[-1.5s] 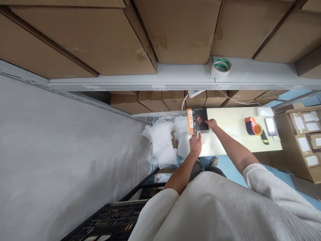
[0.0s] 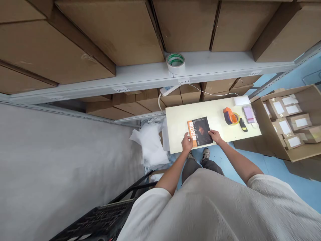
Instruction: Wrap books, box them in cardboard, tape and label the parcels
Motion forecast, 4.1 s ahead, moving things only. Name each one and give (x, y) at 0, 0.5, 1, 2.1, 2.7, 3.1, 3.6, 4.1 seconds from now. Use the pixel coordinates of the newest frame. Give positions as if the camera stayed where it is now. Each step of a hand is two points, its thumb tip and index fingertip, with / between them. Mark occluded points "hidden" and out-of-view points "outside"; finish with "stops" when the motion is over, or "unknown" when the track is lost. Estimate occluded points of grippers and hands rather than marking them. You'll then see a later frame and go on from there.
black and orange book: (200, 132) (197, 132) (197, 132) (196, 131) (196, 132) (196, 132) (196, 132) (210, 127)
clear plastic wrapping sheet: hidden hidden (210, 130) (200, 127) (199, 130) (199, 131) (198, 131) (213, 125)
left hand: (191, 138)/(189, 132) (188, 138)/(187, 134) (189, 139)/(187, 133) (193, 140)/(191, 130) (193, 141)/(195, 131) (195, 141)/(195, 133) (194, 139)/(193, 132) (211, 132)/(209, 128)
right hand: (207, 130)/(208, 134) (206, 135)/(204, 129) (215, 134)/(216, 130) (200, 137)/(198, 133) (202, 141)/(198, 137) (206, 133)/(207, 129) (205, 132)/(205, 132) (219, 126)/(219, 126)

